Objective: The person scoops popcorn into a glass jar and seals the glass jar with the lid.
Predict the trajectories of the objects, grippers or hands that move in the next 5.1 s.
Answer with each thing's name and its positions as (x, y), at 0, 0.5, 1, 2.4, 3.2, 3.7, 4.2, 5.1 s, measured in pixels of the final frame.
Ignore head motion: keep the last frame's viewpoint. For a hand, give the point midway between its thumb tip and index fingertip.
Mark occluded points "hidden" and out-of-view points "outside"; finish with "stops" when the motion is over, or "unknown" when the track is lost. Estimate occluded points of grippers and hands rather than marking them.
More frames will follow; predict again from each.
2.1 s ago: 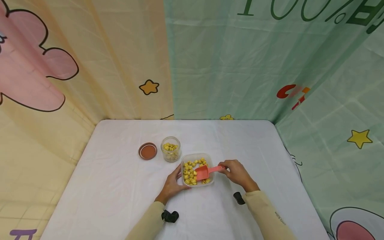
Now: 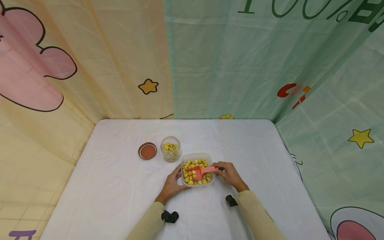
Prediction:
pink plastic scoop: (199, 172) (200, 171) (202, 170) (205, 160) (203, 146) (198, 140) (192, 138) (186, 138)
right hand: (210, 170) (211, 169) (215, 170) (219, 160) (217, 147) (211, 140) (206, 137) (197, 137)

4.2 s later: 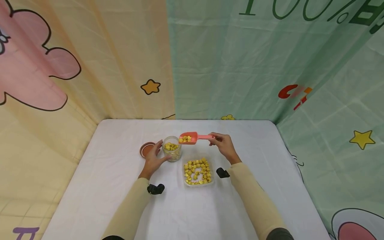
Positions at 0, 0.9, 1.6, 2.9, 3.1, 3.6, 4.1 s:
pink plastic scoop: (193, 138) (187, 138) (185, 136) (188, 138) (190, 139) (198, 143) (205, 147)
left hand: (165, 149) (168, 147) (168, 147) (167, 147) (166, 148) (162, 155) (162, 162)
right hand: (207, 137) (198, 137) (194, 133) (200, 138) (203, 139) (212, 144) (221, 149)

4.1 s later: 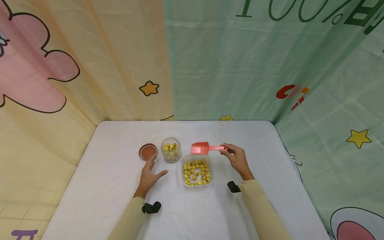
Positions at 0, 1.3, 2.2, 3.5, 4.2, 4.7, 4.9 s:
pink plastic scoop: (204, 148) (209, 161) (207, 162) (202, 165) (198, 167) stops
left hand: (161, 163) (179, 177) (185, 177) stops
right hand: (219, 149) (222, 160) (216, 162) (213, 165) (208, 167) stops

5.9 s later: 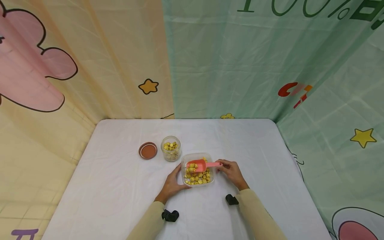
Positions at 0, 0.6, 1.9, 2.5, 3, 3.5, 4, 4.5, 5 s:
pink plastic scoop: (202, 165) (203, 160) (197, 141) (190, 137) (187, 138) stops
right hand: (215, 165) (216, 161) (210, 141) (204, 137) (201, 137) (199, 137) (196, 135) stops

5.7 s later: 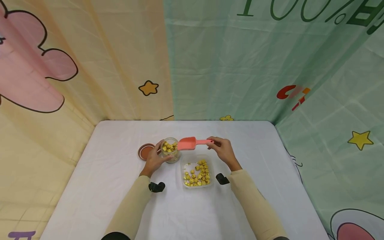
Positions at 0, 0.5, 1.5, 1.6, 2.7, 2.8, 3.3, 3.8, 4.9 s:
pink plastic scoop: (191, 143) (197, 156) (199, 173) (199, 173) (195, 171) stops
right hand: (205, 142) (212, 156) (213, 173) (213, 172) (201, 147) (197, 146) (181, 144) (175, 146) (173, 146)

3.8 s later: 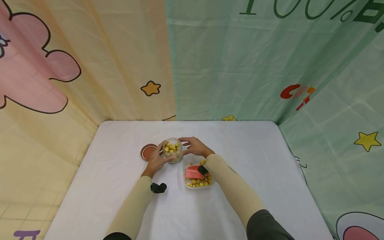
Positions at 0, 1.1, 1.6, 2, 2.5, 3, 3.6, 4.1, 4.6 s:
left hand: (168, 150) (168, 150) (168, 150) (168, 150) (157, 153) (147, 154) stops

